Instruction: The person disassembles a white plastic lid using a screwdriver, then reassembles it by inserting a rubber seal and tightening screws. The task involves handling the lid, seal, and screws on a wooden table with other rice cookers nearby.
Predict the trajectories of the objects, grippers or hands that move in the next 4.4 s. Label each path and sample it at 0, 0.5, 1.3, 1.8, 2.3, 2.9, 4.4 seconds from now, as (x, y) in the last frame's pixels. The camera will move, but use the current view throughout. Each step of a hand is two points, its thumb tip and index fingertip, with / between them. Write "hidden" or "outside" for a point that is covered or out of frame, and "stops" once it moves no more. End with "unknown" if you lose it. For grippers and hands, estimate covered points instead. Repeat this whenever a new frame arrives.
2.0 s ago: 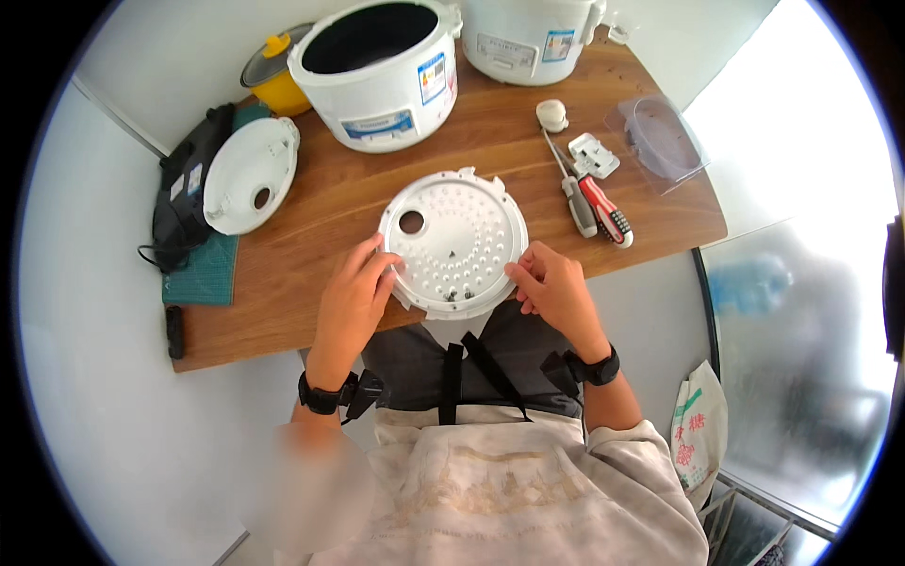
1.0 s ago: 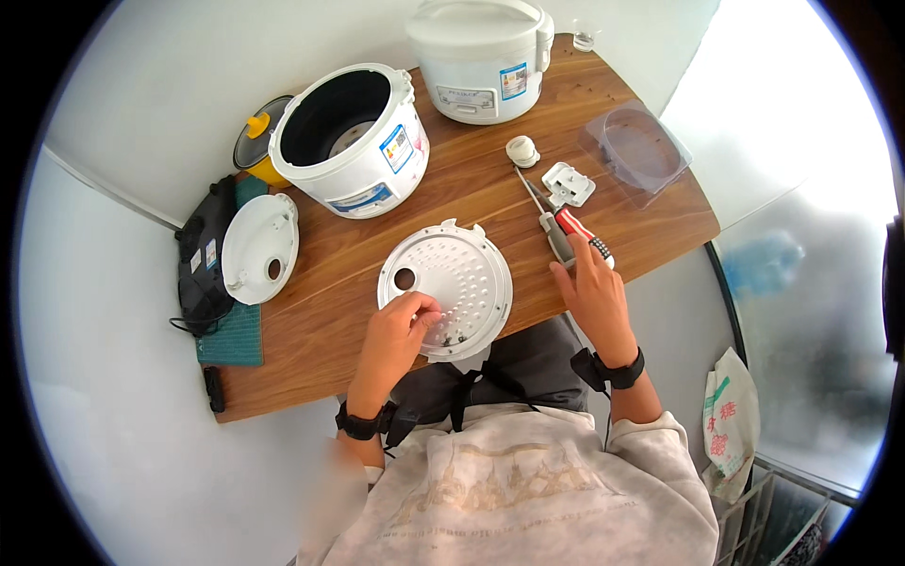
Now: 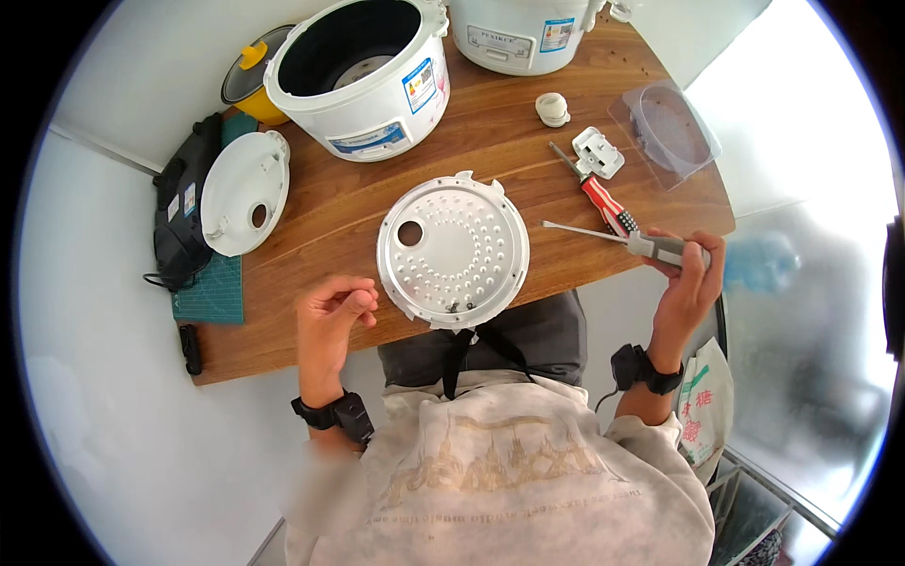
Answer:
grey-handled screwdriver: (641, 245) (560, 287) (543, 294) (537, 292) (533, 289) (524, 278) (545, 212)
small dark screw: hidden (424, 305) (413, 304) (410, 302) (405, 295) (397, 280) (419, 234)
left hand: (368, 292)/(368, 285) (407, 310)/(399, 294) (408, 313)/(399, 300) (406, 312)/(396, 296) (399, 299)/(393, 289) (404, 286)/(391, 266) (391, 235)/(377, 212)
right hand: (693, 240)/(686, 238) (636, 265)/(623, 255) (625, 280)/(615, 262) (617, 282)/(611, 258) (614, 297)/(609, 255) (598, 282)/(591, 246) (588, 207)/(620, 160)

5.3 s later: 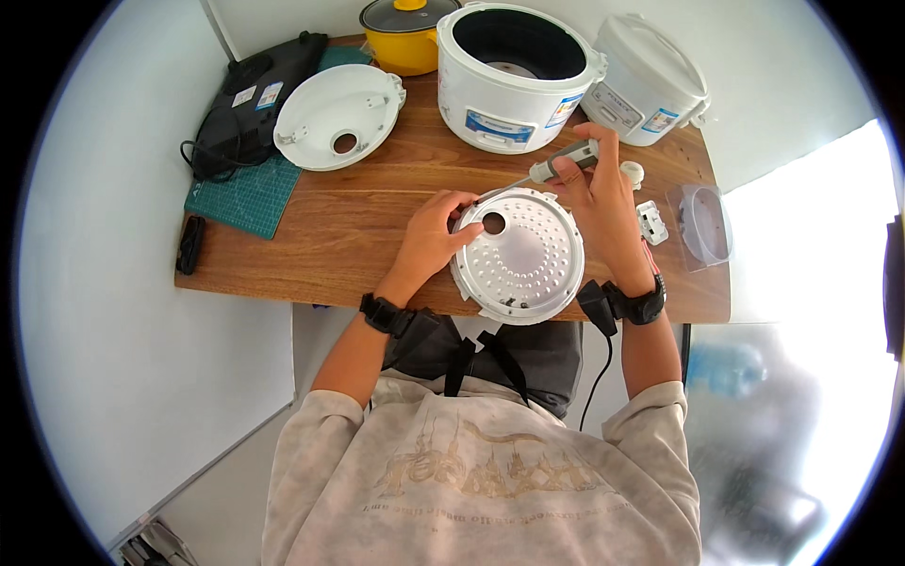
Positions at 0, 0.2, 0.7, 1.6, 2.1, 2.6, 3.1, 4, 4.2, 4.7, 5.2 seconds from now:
grey-handled screwdriver: (543, 171) (542, 172) (541, 170) (530, 167) (519, 166) (510, 172) (509, 170) (500, 170) stops
left hand: (482, 228)/(476, 200) (482, 229)/(475, 200) (480, 228)/(476, 199) (481, 228)/(477, 199) (483, 228)/(474, 201) (479, 222)/(473, 202) (473, 208)/(473, 200) stops
right hand: (559, 159)/(576, 135) (558, 158)/(575, 136) (556, 158)/(572, 135) (539, 156)/(557, 126) (522, 163)/(536, 125) (512, 172)/(523, 133) (516, 168)/(526, 133) (509, 172)/(506, 134) (510, 177)/(503, 138) (518, 176)/(505, 136) (519, 177)/(496, 136)

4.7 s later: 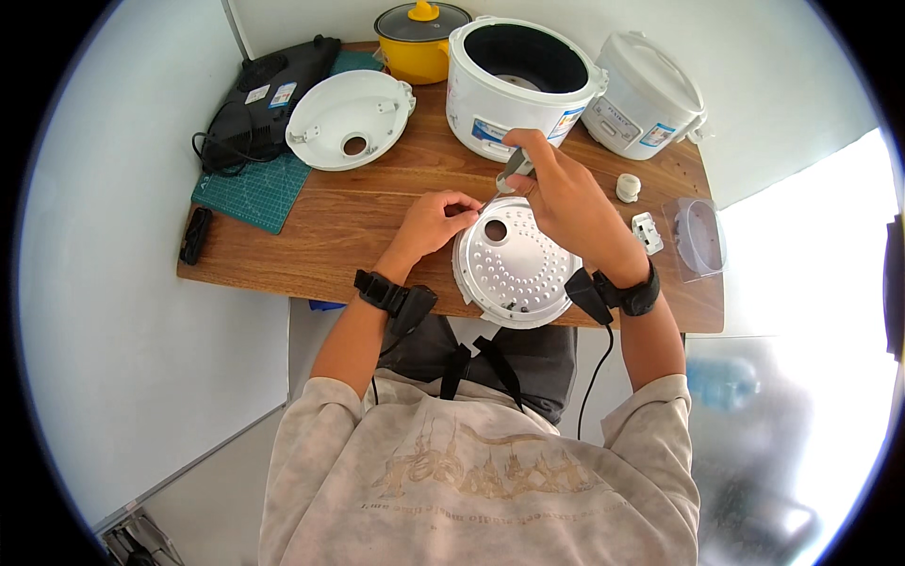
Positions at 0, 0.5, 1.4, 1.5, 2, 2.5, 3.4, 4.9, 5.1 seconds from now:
grey-handled screwdriver: (506, 180) (502, 178) (495, 171) (493, 172) (482, 179) (478, 179) (483, 180) (490, 180) (491, 163)
right hand: (523, 182)/(513, 143) (524, 183)/(504, 143) (515, 160)/(484, 123) (512, 159)/(481, 130) (499, 181)/(461, 164) (490, 182)/(457, 158) (481, 180)/(464, 139) (479, 172)/(492, 144) (485, 161)/(500, 138)

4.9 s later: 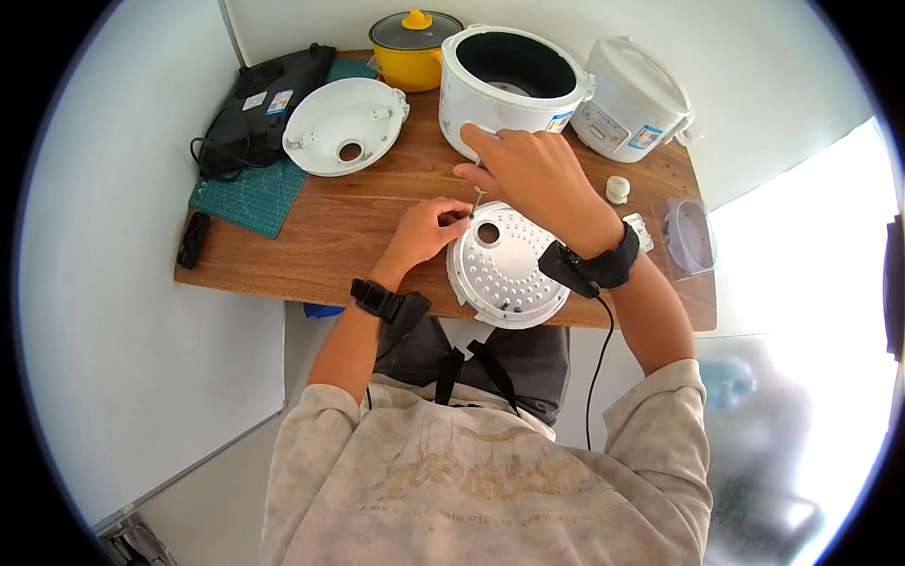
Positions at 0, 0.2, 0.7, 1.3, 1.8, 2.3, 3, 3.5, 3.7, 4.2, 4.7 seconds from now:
grey-handled screwdriver: (482, 183) (483, 166) (482, 168) (501, 177) (496, 183) (493, 182) (483, 175) (489, 179) (484, 171) (492, 172) (483, 178)
right hand: (472, 174)/(484, 147) (478, 164)/(492, 142) (471, 175)/(486, 145) (500, 181)/(504, 152) (505, 193)/(500, 166) (502, 191)/(496, 162) (485, 172)/(480, 150) (480, 160)/(497, 139) (480, 165)/(488, 144) (497, 169)/(498, 154) (487, 181)/(482, 156)

